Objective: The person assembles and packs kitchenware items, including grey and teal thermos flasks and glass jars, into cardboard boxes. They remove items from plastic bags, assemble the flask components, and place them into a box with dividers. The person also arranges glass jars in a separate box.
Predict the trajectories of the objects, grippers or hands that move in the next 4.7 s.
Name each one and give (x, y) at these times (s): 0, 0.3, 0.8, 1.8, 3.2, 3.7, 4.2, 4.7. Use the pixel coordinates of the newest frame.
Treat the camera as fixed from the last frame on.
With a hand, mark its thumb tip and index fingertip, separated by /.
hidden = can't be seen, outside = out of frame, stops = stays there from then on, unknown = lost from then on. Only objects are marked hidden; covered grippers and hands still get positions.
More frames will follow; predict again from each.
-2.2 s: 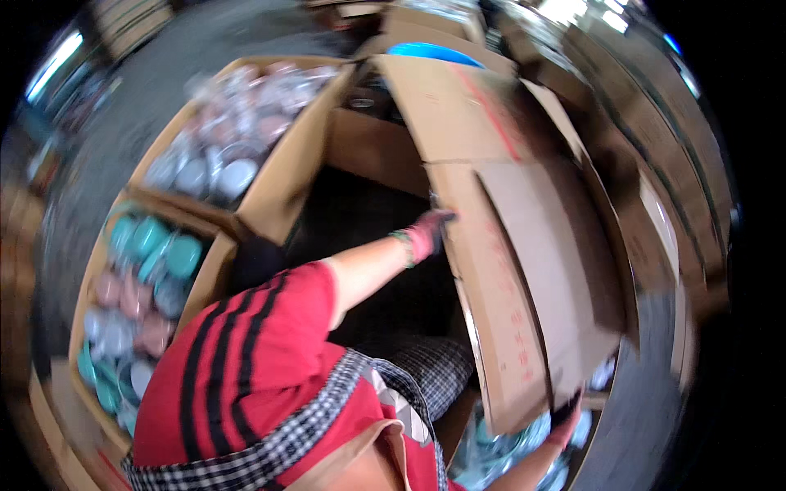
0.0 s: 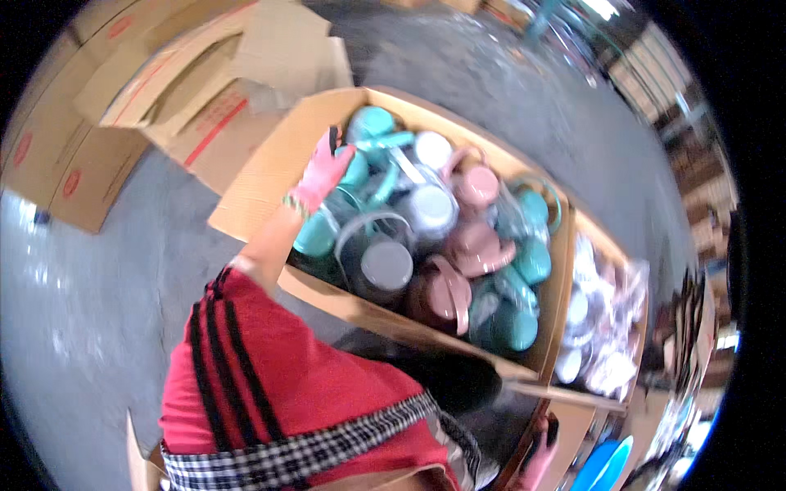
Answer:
left hand: (347, 149)/(338, 132) (443, 373)/(465, 352) (449, 442)/(469, 434) (372, 416)/(375, 415) (403, 405)/(394, 403) (392, 407)/(382, 406) (381, 415)/(372, 414) (417, 437)/(408, 435)
right hand: (543, 418)/(547, 408) (447, 431)/(462, 425) outside outside outside outside outside outside

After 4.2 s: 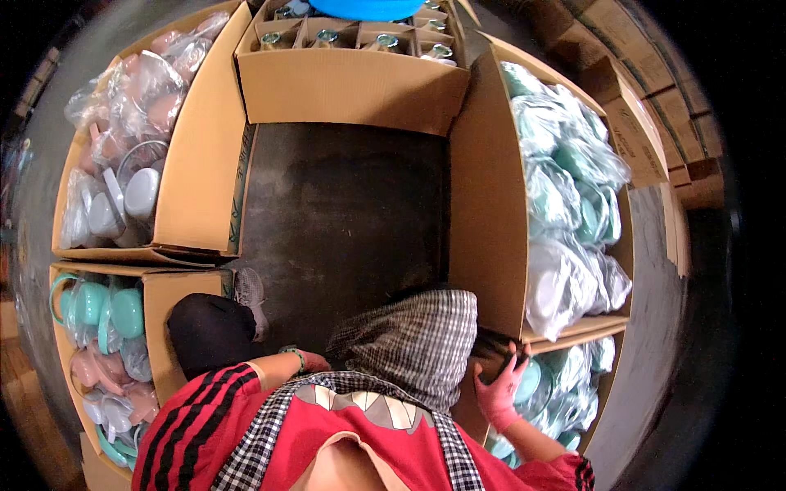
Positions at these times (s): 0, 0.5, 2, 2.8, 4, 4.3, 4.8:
large box of bagged teal and grey parts: (547, 196) (547, 196) (547, 196) (546, 189) (556, 180) (553, 152) (528, 129)
left hand: (333, 360)/(337, 366) (347, 314)/(350, 321) (342, 251)/(343, 259) (353, 167)/(353, 168) (519, 115)/(513, 117) (508, 70)/(503, 70) (483, 67)/(466, 64)
right hand: (481, 369)/(516, 343) (487, 384)/(517, 371) (499, 325)/(506, 325) (503, 297)/(510, 296) (512, 206)/(519, 217) (507, 155)/(514, 163) (517, 170)/(528, 173)

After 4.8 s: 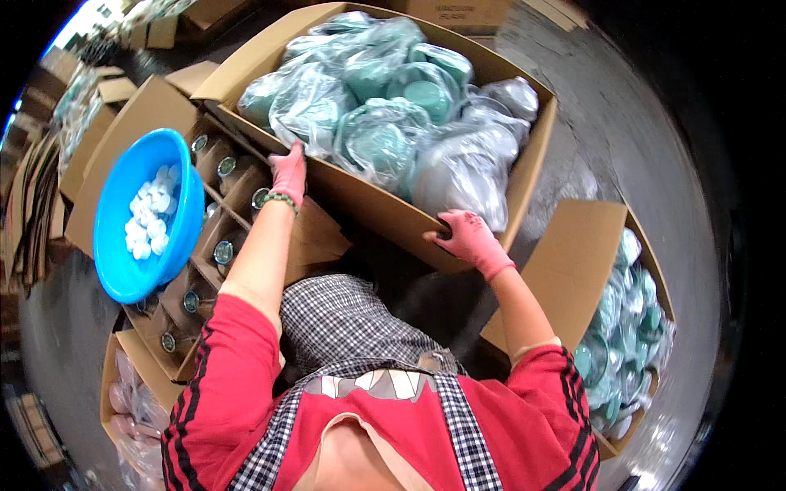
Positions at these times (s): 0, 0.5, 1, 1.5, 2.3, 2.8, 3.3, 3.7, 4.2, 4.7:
large box of bagged teal and grey parts: (387, 135) (379, 112) stops
box of bagged teal lids: (608, 325) (605, 322) (589, 287) (550, 252) (526, 240) stops
blue plastic basin of caps: (147, 215) (147, 215) (147, 215) (147, 215) (131, 236) (101, 231) (90, 241) stops
white cap: hidden hidden hidden hidden hidden (186, 264) (178, 264) (172, 263) (164, 263) (149, 338)
white cap: hidden hidden hidden hidden hidden (214, 218) (214, 218) (211, 218) (210, 206) (228, 248)
left hand: (296, 148)/(283, 158) (356, 288)/(347, 260) (324, 325)/(310, 298) (307, 334)/(294, 306) (152, 257)/(155, 250) (121, 246)/(125, 243) (193, 256)/(187, 255) (194, 250)/(190, 249) (174, 276)/(164, 256) (167, 335)/(152, 335)
right hand: (430, 236)/(439, 218) (589, 283)/(603, 278) (599, 262)/(581, 259) (544, 182)/(524, 178) (302, 341)/(288, 303) (294, 339)/(281, 310) (291, 336)/(279, 308) (216, 211)/(211, 201) (217, 212)/(213, 194) (229, 241)/(228, 237)

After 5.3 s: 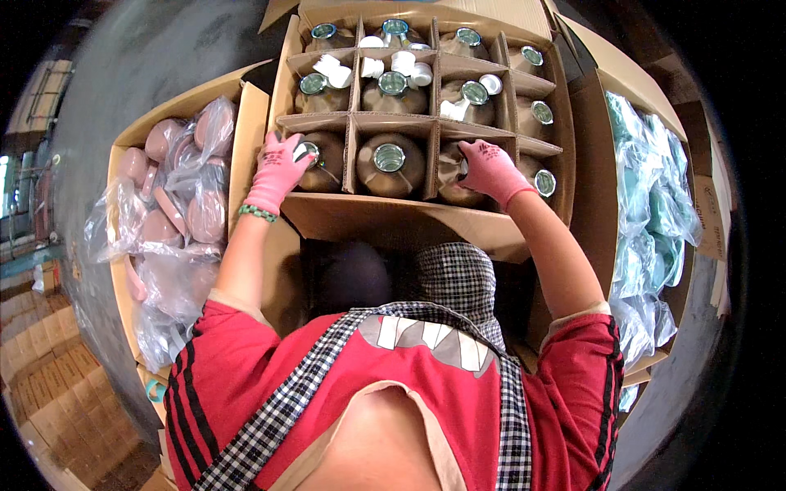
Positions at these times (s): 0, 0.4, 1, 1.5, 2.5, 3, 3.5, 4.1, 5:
white cap: (327, 65) (327, 65) (327, 65) (328, 64) (364, 118) (388, 158) stops
white cap: (452, 110) (452, 110) (452, 110) (449, 108) (582, 179) hidden hidden hidden (547, 176)
white cap: (340, 77) (340, 77) (340, 77) (340, 77) (340, 77) (340, 77) (324, 65) (318, 72) (310, 83)
left hand: (314, 155)/(300, 134) (328, 140)/(314, 142) (323, 96)/(307, 84) (325, 67)/(306, 60) (406, 172)/(395, 154) (393, 122)/(376, 95) (333, 75)/(314, 56) (337, 96)/(322, 72) (373, 73)/(379, 62)
right hand: (459, 176)/(465, 151) (457, 181)/(461, 151) (448, 172)/(467, 153) (447, 109)/(448, 99) (576, 180)/(590, 169) (526, 181)/(537, 163) (530, 177)/(547, 170) (527, 183)/(548, 173) (419, 80)/(405, 65)

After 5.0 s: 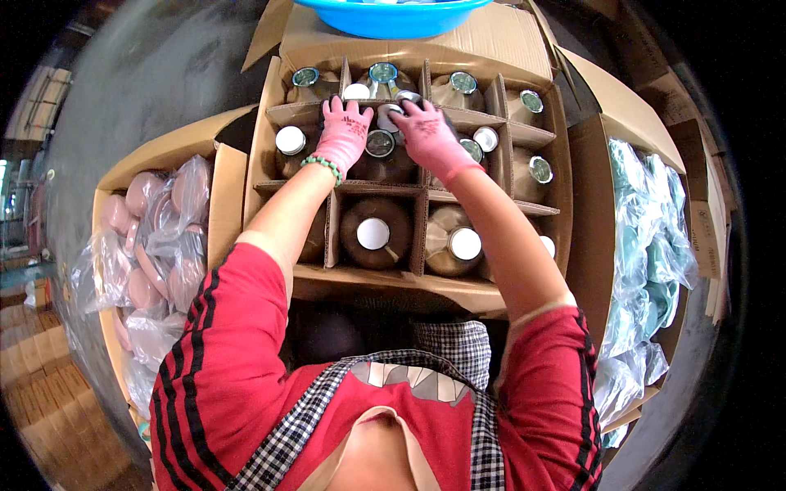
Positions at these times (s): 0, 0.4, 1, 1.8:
white cap: (361, 125) (363, 126) (368, 135) (372, 145)
white cap: (389, 117) (467, 128) (571, 161) hidden
left hand: (357, 123)/(364, 109) (370, 146)/(366, 114) (398, 150)/(384, 136) (372, 100)/(354, 98)
right hand: (406, 133)/(392, 115) (388, 124)/(384, 112) (556, 159)/(572, 150) (520, 166)/(532, 150)

